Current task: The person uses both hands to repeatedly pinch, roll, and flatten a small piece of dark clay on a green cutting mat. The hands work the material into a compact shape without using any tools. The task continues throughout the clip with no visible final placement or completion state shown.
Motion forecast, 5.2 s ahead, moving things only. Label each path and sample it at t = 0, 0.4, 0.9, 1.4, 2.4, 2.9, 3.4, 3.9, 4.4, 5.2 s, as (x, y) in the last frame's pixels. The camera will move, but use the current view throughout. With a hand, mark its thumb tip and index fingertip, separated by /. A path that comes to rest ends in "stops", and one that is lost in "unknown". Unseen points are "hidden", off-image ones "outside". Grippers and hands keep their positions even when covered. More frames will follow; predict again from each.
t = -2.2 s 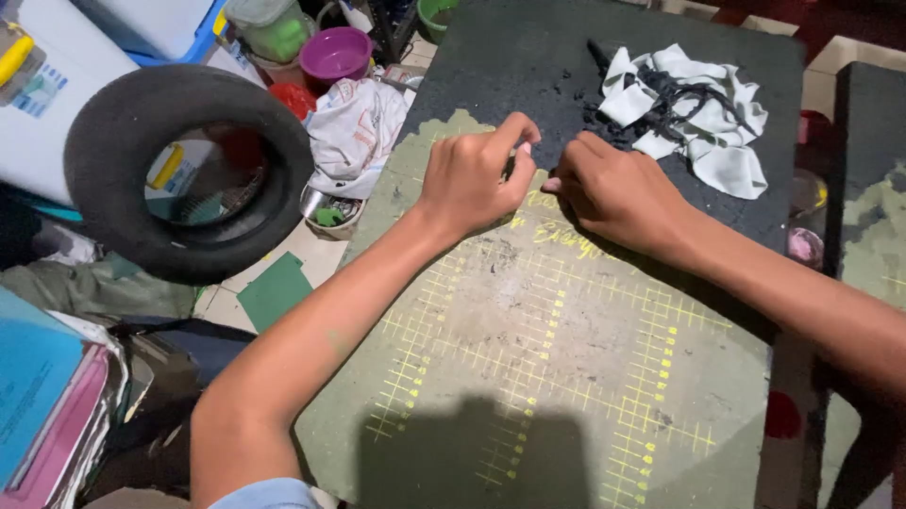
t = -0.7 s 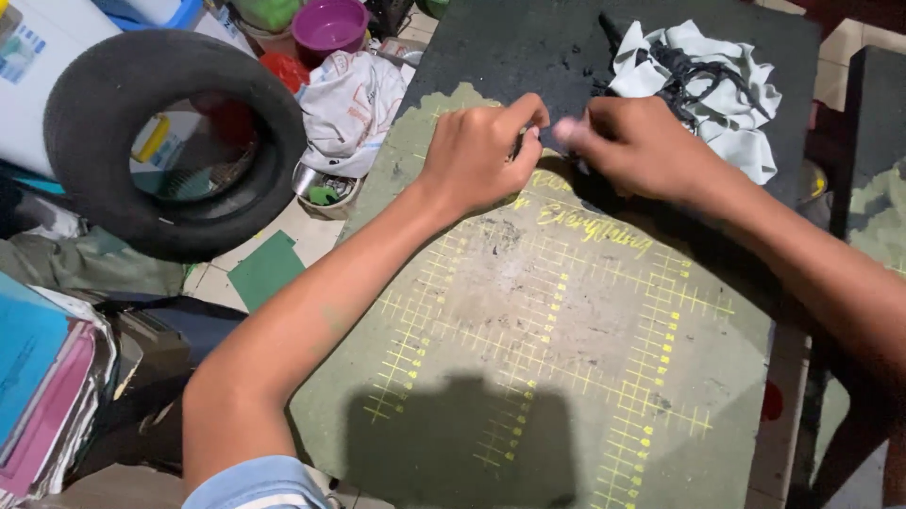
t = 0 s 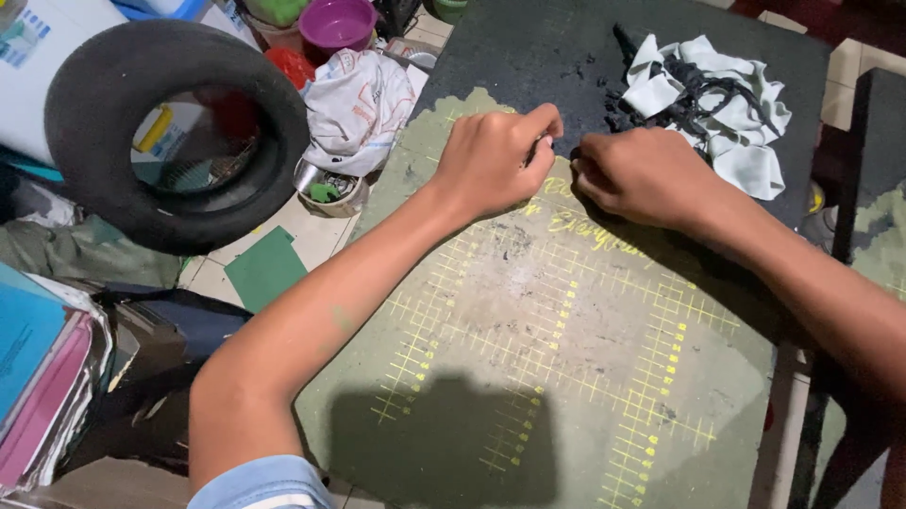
dark rubbery scrap: (531, 153) hidden hidden hidden hidden (618, 202) (613, 199) (609, 197) (604, 194) (599, 198)
left hand: (541, 143)/(550, 138) (543, 148)/(551, 148) (587, 165)/(605, 173) (606, 213)/(606, 210) (591, 208)/(602, 188) (619, 225)/(630, 196) (614, 194)/(601, 204) (620, 201)/(611, 198) (621, 236)/(606, 201) (606, 230)/(604, 213)
right hand: (577, 178)/(598, 172) (601, 139)/(629, 176) (749, 185)/(738, 184) (763, 181)/(769, 184) (751, 188)/(758, 183) (750, 188)/(755, 190) (745, 191)/(751, 187) (743, 192)/(748, 189) (740, 194)/(743, 191) (737, 199)/(737, 193)

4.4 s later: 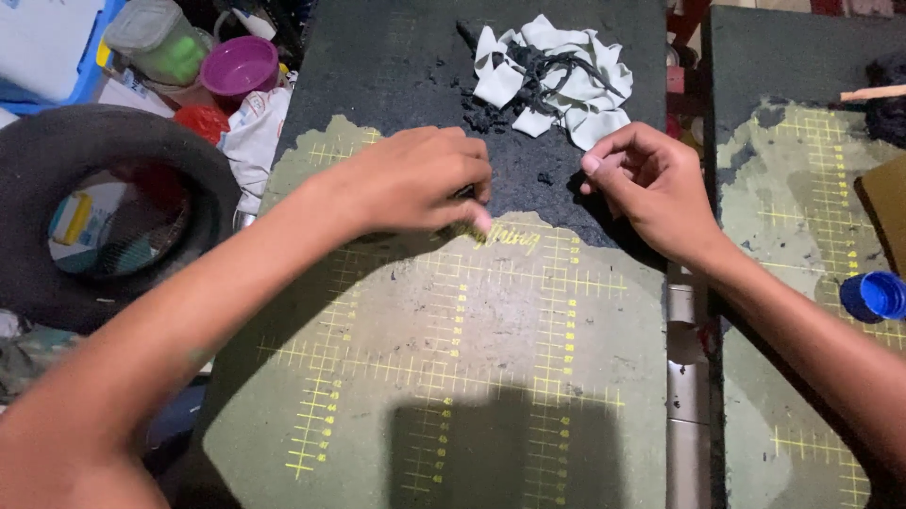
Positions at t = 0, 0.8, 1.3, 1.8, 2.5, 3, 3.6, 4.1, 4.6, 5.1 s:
left hand: (489, 230)/(474, 198) (481, 225)/(473, 210) (494, 213)/(483, 192) (490, 199)/(479, 189) (500, 189)/(482, 196) (485, 187)/(471, 194) (485, 196)/(481, 194) (492, 194)/(479, 197) (490, 192)/(475, 198) (508, 229)/(474, 204)
right hand: (587, 163)/(590, 158) (580, 169)/(580, 163) (576, 173)/(577, 168) (574, 174)/(573, 167) (576, 179)/(577, 164) (604, 173)/(607, 152) (588, 183)/(577, 167) (570, 187)/(571, 183) (584, 190)/(542, 179) (559, 204)/(547, 182)

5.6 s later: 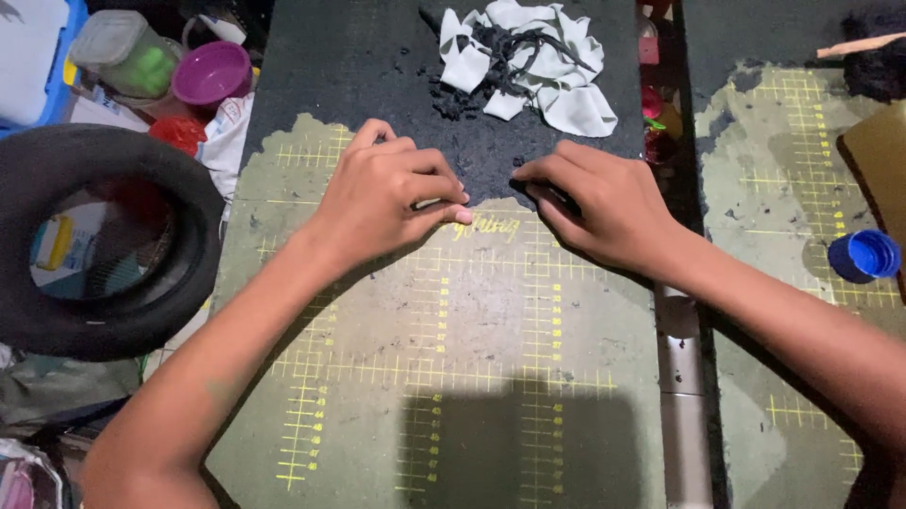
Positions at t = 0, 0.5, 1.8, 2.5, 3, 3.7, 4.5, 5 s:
left hand: (468, 210)/(455, 205) (470, 188)/(451, 201) (475, 217)/(463, 196) (482, 199)/(464, 182) (471, 179)/(468, 193) (489, 198)/(472, 190) (475, 168)/(459, 180) (491, 202)/(473, 179)

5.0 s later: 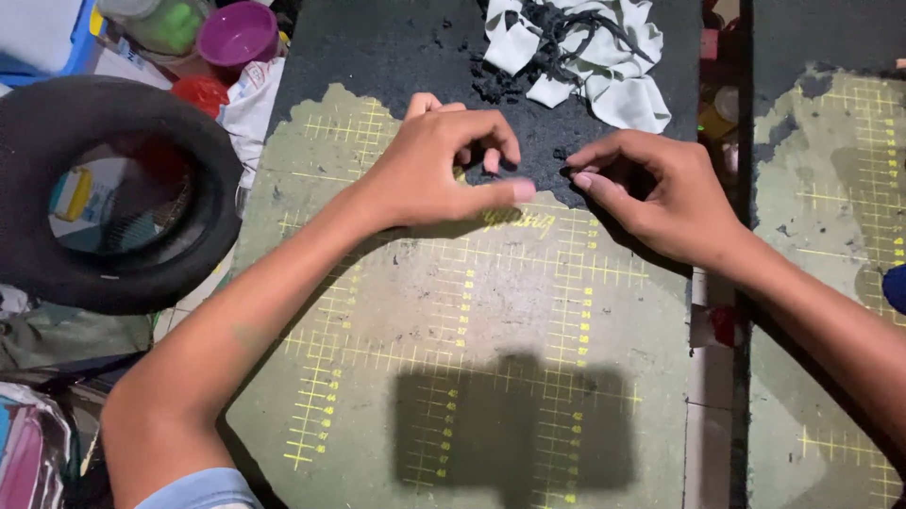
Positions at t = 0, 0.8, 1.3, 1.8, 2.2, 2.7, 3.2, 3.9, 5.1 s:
dark rubbery scrap: (477, 174) hidden hidden (473, 171) hidden hidden hidden (496, 146) hidden
left hand: (531, 194)/(511, 168) (507, 172)/(513, 182) (514, 162)/(511, 169) (510, 200)/(508, 163) (491, 182)/(488, 153) (503, 167)/(487, 157) (490, 157)/(479, 169) (494, 163)/(505, 141) (501, 166)/(481, 169)

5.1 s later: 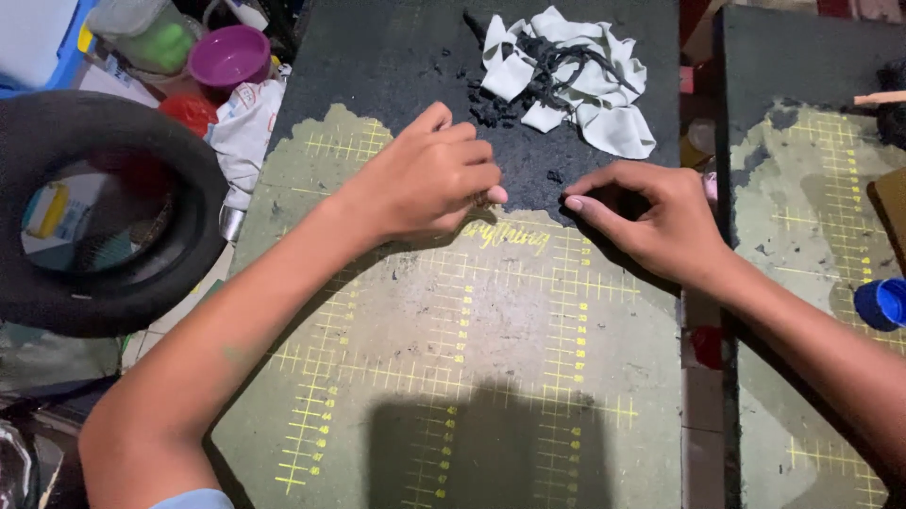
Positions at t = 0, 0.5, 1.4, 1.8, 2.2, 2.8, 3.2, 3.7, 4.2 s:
dark rubbery scrap: hidden (485, 193) (487, 185) (497, 194) (485, 188) (466, 178) (476, 170) (489, 159) (492, 178)
left hand: (498, 186)/(478, 189) (496, 233)/(487, 195) (485, 201)/(469, 191) (493, 194)/(485, 185) (461, 127)/(490, 155) (501, 215)/(491, 194) (501, 178)/(477, 181) (495, 167)/(497, 159) (498, 166)/(485, 166)

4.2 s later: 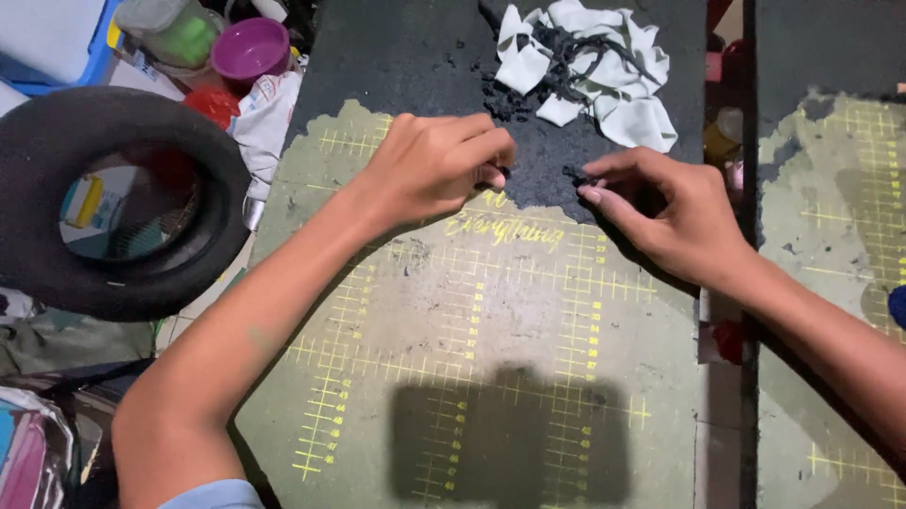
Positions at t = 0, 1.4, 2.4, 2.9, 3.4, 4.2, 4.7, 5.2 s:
small dark rubbery lump: (585, 180) (580, 198) stops
dark rubbery scrap: (504, 174) hidden hidden hidden hidden (483, 174) hidden hidden
left hand: (510, 162)/(497, 162) (481, 162)/(483, 188) (508, 171)/(495, 172) (515, 200)/(494, 181) (509, 171)/(486, 161) (513, 228)/(487, 177) (505, 167)/(488, 157) (483, 93)/(456, 95)
right hand: (586, 198)/(586, 175) (580, 212)/(586, 199) (580, 210)/(585, 200) (581, 208)/(588, 202) (582, 206)/(586, 201) (586, 198)/(587, 188) stops

